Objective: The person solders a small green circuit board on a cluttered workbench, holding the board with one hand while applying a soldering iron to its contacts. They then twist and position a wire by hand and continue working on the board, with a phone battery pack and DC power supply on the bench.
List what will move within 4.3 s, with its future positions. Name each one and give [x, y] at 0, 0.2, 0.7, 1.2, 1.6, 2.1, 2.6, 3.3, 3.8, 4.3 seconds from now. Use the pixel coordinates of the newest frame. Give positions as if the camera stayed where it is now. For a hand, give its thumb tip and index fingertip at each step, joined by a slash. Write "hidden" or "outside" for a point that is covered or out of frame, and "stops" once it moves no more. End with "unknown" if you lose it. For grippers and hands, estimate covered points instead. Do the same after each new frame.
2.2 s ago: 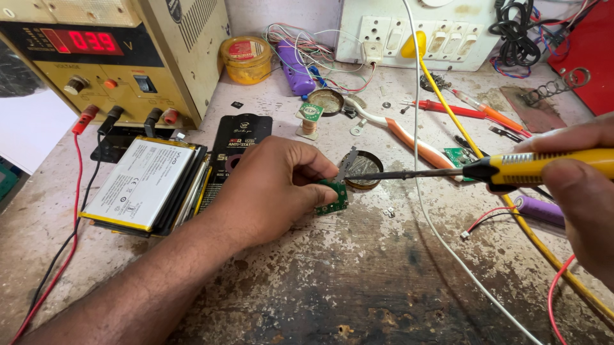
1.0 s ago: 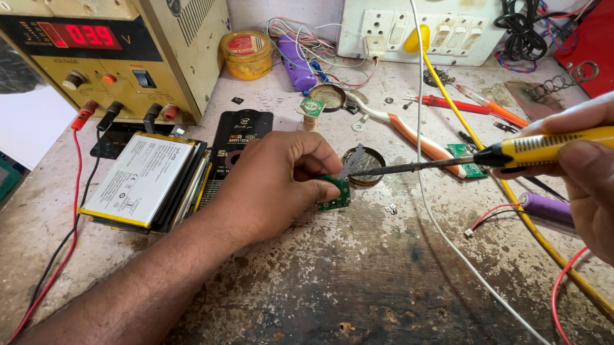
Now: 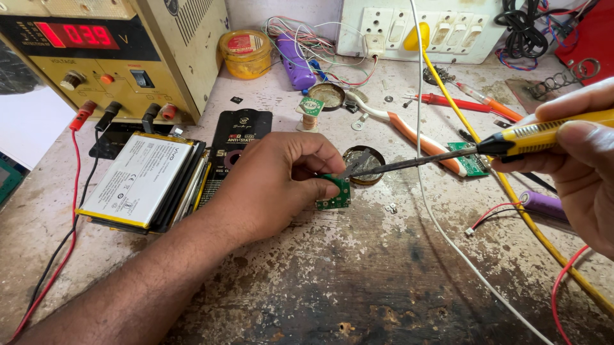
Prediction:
yellow soldering iron: [516, 141] [515, 141] [527, 144] [520, 154] [526, 155] [520, 159] stops
right hand: [574, 114]/[551, 109] [571, 120]/[551, 113] [590, 124]/[568, 133] [588, 139]/[558, 131] [593, 143]/[567, 142] [581, 144]/[559, 139] [582, 146]/[567, 139] [579, 146]/[564, 140] [583, 147]/[565, 142] [584, 145]/[567, 143]

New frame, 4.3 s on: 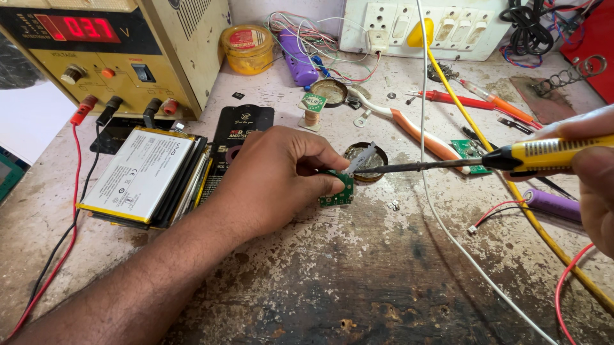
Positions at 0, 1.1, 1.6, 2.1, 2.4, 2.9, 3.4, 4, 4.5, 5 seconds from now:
yellow soldering iron: [524, 155] [525, 156] [513, 163] [511, 166] [510, 165] [517, 158] [472, 157] [551, 168] [495, 185] [510, 171]
thin metal razor blade piece: [361, 157] [361, 159] [356, 156] [355, 156] [355, 156] [344, 147] [343, 143] [335, 145] stops
left hand: [338, 188]/[341, 168] [337, 187]/[340, 167] [337, 186]/[335, 165] [334, 187]/[335, 165] [333, 187]/[334, 165] [335, 182]/[335, 158] [332, 174]/[334, 145] [327, 172]/[326, 157] [330, 172]/[329, 162] [335, 174]/[335, 164]
right hand: [588, 143]/[570, 142] [592, 147]/[561, 133] [577, 155]/[552, 136] [573, 164]/[554, 143] [572, 162]/[553, 142] [562, 137]/[546, 127] [494, 155]/[493, 138] [584, 172]/[574, 152] [534, 192]/[528, 164] [554, 158]/[556, 150]

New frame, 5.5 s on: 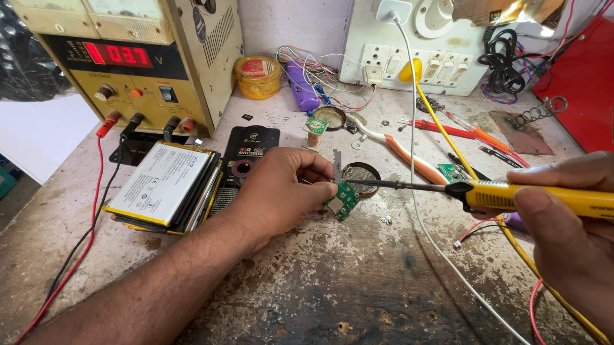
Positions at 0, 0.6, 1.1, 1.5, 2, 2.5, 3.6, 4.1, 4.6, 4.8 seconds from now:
yellow soldering iron: [487, 196] [491, 184] [490, 183] [490, 175] [485, 189] stops
right hand: [525, 183]/[528, 173] [541, 169]/[529, 160] [537, 166]/[528, 159] [536, 153]/[525, 157] [518, 170]/[526, 170] [519, 170]/[523, 169] [516, 178]/[521, 177] [521, 174]/[519, 174] [516, 179]/[517, 179] [519, 179]/[522, 178]

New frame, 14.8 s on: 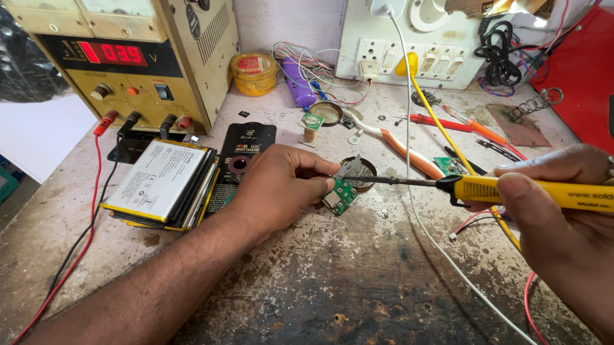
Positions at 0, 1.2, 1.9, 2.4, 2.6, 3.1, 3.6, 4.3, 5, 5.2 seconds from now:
yellow soldering iron: [476, 188] [472, 186] [475, 189] [471, 186] [471, 187] [478, 183] [475, 184] [512, 160] [532, 144] [562, 125]
small green circuit board with USB port: [339, 196] [338, 195] [338, 196] [338, 196] [337, 196] [338, 195] [338, 195] [331, 197] [322, 204] [322, 204]
thin metal razor blade piece: [348, 167] [347, 167] [347, 168] [347, 168] [347, 168] [348, 167] [347, 167] [341, 178] stops
left hand: [330, 187]/[336, 173] [330, 186]/[334, 172] [331, 187]/[336, 172] [330, 187]/[335, 172] [329, 187]/[333, 172] [330, 186]/[335, 172] [330, 186]/[334, 171] [325, 186]/[329, 172] [317, 182]/[311, 179] [324, 164]/[316, 159]
right hand: [508, 178]/[519, 176] [511, 175]/[515, 172] [513, 173]/[514, 175] [509, 176]/[516, 173] [506, 175]/[513, 175] [514, 167]/[518, 167] [513, 170]/[519, 170] [572, 148]/[550, 152] [598, 132]/[575, 132] [609, 119]/[590, 122]

